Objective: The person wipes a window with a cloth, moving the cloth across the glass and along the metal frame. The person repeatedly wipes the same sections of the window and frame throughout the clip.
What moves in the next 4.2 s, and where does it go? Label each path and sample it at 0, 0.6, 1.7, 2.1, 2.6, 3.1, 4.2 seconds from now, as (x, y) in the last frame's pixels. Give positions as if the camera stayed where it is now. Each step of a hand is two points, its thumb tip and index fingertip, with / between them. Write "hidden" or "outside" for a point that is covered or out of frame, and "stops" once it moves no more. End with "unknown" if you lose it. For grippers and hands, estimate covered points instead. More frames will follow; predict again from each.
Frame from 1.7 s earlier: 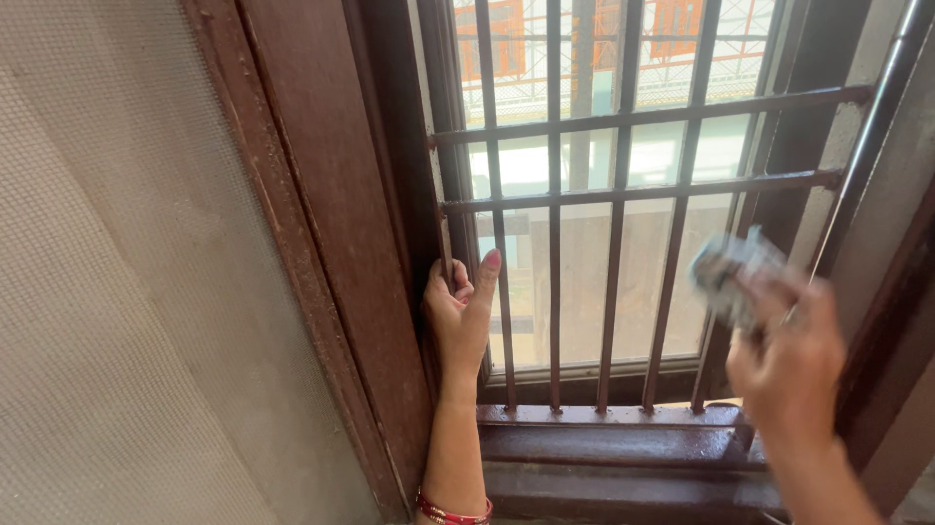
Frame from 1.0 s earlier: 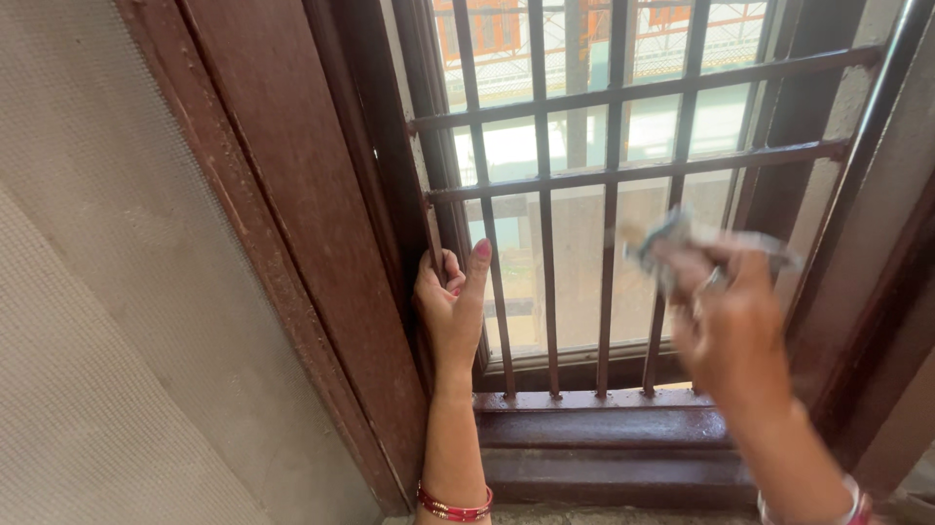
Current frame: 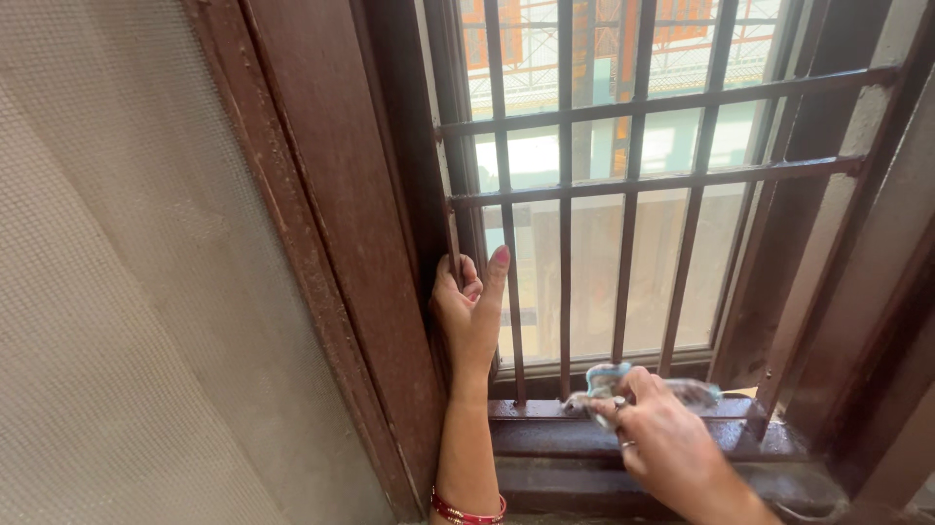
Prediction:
blue and white cleaning cloth: (625, 389) (569, 344) (557, 212) (567, 374) (607, 368) (670, 262) (721, 384)
left hand: (506, 254)/(479, 279) (445, 255)/(472, 285) (463, 247)/(481, 250) (473, 248)/(484, 265) (478, 254)/(479, 278) stops
right hand: (626, 415)/(588, 384) (573, 381)/(547, 351) (579, 271)/(551, 245) (607, 393)/(584, 383) (623, 393)/(611, 357) (688, 302)/(671, 247) (747, 416)/(722, 375)

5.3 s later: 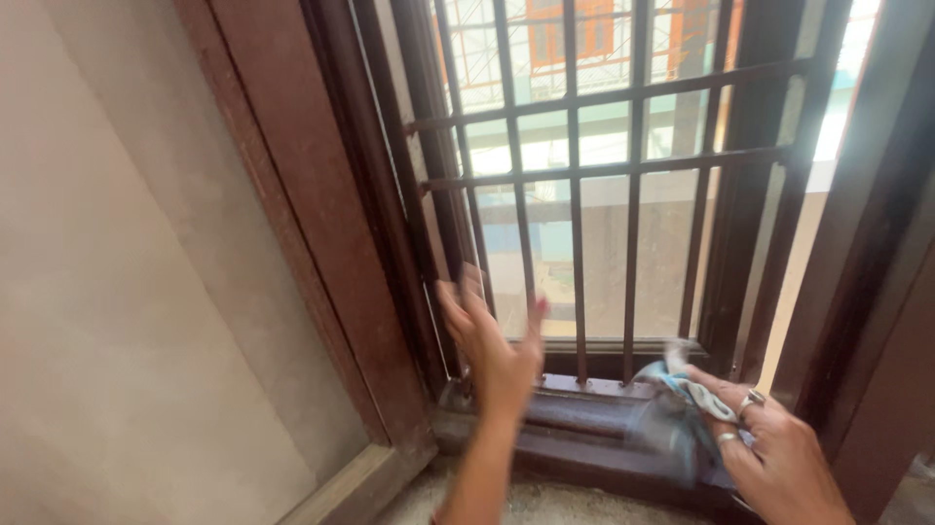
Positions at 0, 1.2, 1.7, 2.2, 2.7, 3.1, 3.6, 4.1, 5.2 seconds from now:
blue and white cleaning cloth: (678, 404) (417, 245) (436, 308) (430, 263) (444, 337) (475, 219) (477, 352) (501, 168) (572, 139)
left hand: (545, 305)/(470, 277) (428, 266)/(412, 250) (453, 330)/(423, 302) (435, 273)/(398, 246) (439, 342)/(418, 312) (481, 228)/(456, 208) (484, 352)/(474, 333) (539, 158)/(509, 113) (623, 154)/(590, 104)
right hand: (710, 414)/(695, 378) (700, 230)/(701, 261) (707, 230)/(703, 262) (709, 228)/(702, 261) (707, 232)/(704, 266) (715, 225)/(709, 267) (716, 224)/(709, 268) (718, 224)/(714, 265) (730, 226)/(728, 274)

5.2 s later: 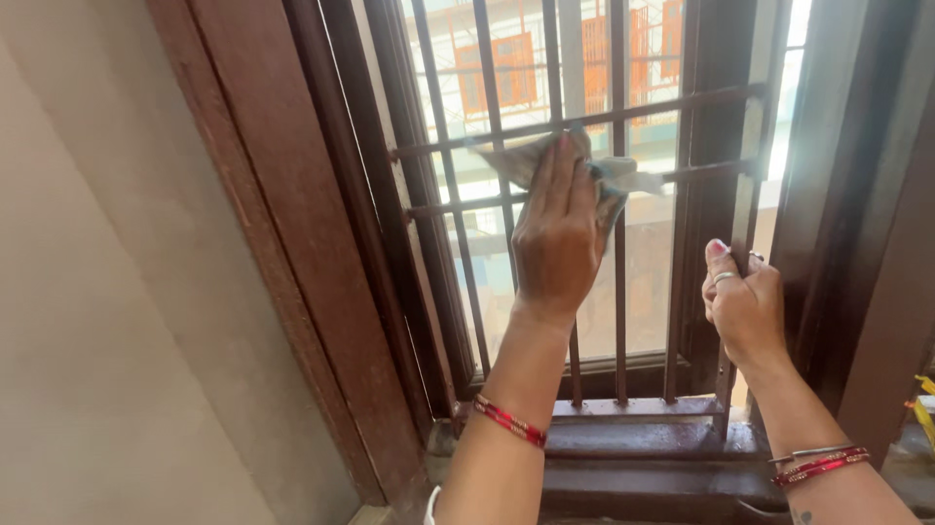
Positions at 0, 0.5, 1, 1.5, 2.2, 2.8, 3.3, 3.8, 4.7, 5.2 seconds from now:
blue and white cleaning cloth: (570, 168) (604, 386) (637, 170) (657, 326) (673, 375) (567, 263) (529, 316) (535, 347) (494, 371) (432, 240)
left hand: (619, 180)/(586, 135) (610, 394)/(600, 377) (654, 203)/(649, 165) (671, 348)/(660, 326) (677, 404)/(671, 398) (589, 275)/(580, 243) (555, 336)/(540, 303) (542, 352)/(531, 324) (505, 372)/(491, 351) (438, 269)/(423, 240)

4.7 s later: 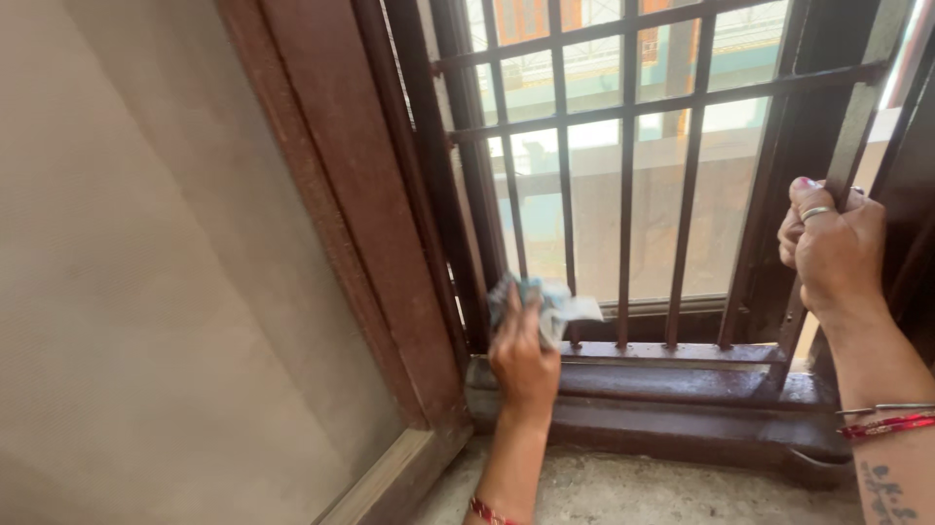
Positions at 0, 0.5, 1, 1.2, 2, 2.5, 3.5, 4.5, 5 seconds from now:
blue and white cleaning cloth: (541, 308) (486, 158) (503, 307) (504, 342) (538, 249) (549, 161) (598, 304) (662, 318) (728, 217)
left hand: (551, 309)/(539, 287) (490, 192)/(476, 157) (499, 316)/(500, 296) (514, 366)/(506, 334) (461, 188)/(445, 188) (456, 176)/(479, 201) (519, 192)/(473, 224) (520, 186)/(476, 217) (521, 192)/(485, 214)
right hand: (801, 179)/(803, 220) (808, 176)/(811, 220) (808, 173)/(800, 218) (712, 262)/(768, 233) (523, 275)/(507, 246) (547, 198)/(541, 171) (613, 328)/(598, 298) (692, 343)/(678, 322) (734, 256)/(742, 217)

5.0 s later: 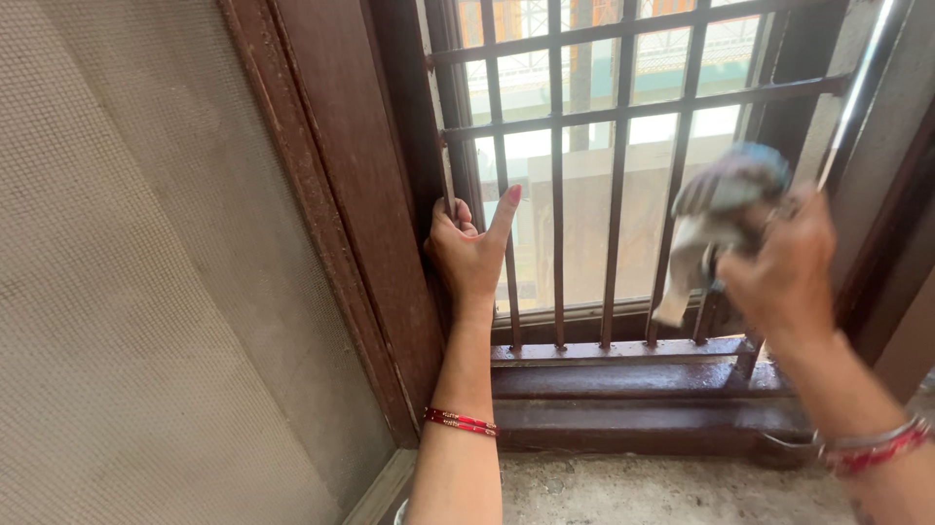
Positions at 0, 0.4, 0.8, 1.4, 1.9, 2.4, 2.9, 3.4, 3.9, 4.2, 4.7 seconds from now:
blue and white cleaning cloth: (719, 211) (709, 296) (791, 169) (802, 157) (732, 306) (660, 152) (619, 335) (597, 207) (584, 255) (522, 211) (538, 309)
left hand: (519, 191)/(477, 215) (516, 185)/(473, 210) (510, 187)/(470, 214) (515, 189)/(472, 220) (515, 188)/(468, 221) (509, 190)/(467, 218) (515, 194)/(470, 220) (506, 192)/(465, 220) (444, 192)/(467, 221) (426, 195)/(457, 227) (423, 196)/(451, 229)
right hand: (726, 249)/(732, 211) (759, 315)/(759, 293) (757, 218)/(764, 189) (763, 230)/(800, 153) (708, 313)/(719, 276) (677, 198)/(674, 160) (664, 362)/(646, 345) (614, 245)/(597, 196) (603, 275)/(581, 239) (544, 224)/(541, 208) (556, 298)/(552, 288)

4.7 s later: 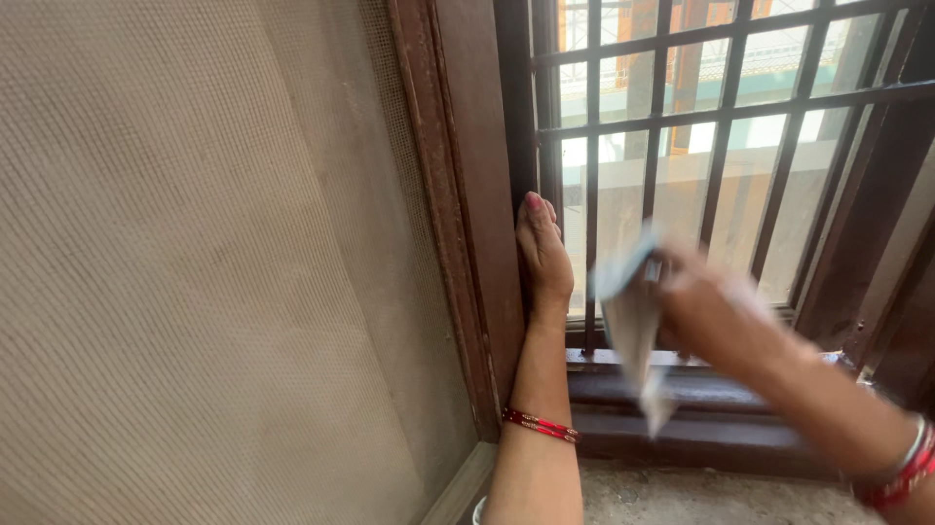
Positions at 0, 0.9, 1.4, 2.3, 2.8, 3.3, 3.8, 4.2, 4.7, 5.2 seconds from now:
blue and white cleaning cloth: (631, 314) (575, 342) (781, 381) (779, 388) (701, 293) (564, 159) (568, 329) (600, 167) (631, 327) (711, 179)
left hand: (526, 196)/(547, 229) (533, 197)/(560, 223) (540, 197)/(564, 227) (570, 214)/(558, 215) (695, 309)/(699, 259) (568, 162)/(549, 140) (573, 334)/(554, 320) (628, 184)/(599, 170) (624, 310)/(613, 304) (693, 163)/(679, 162)
right hand: (651, 304)/(646, 293) (593, 384)/(591, 375) (773, 377)/(801, 358) (808, 370)/(798, 341) (882, 279)/outside outside/(934, 164) outside outside outside outside/(934, 167)

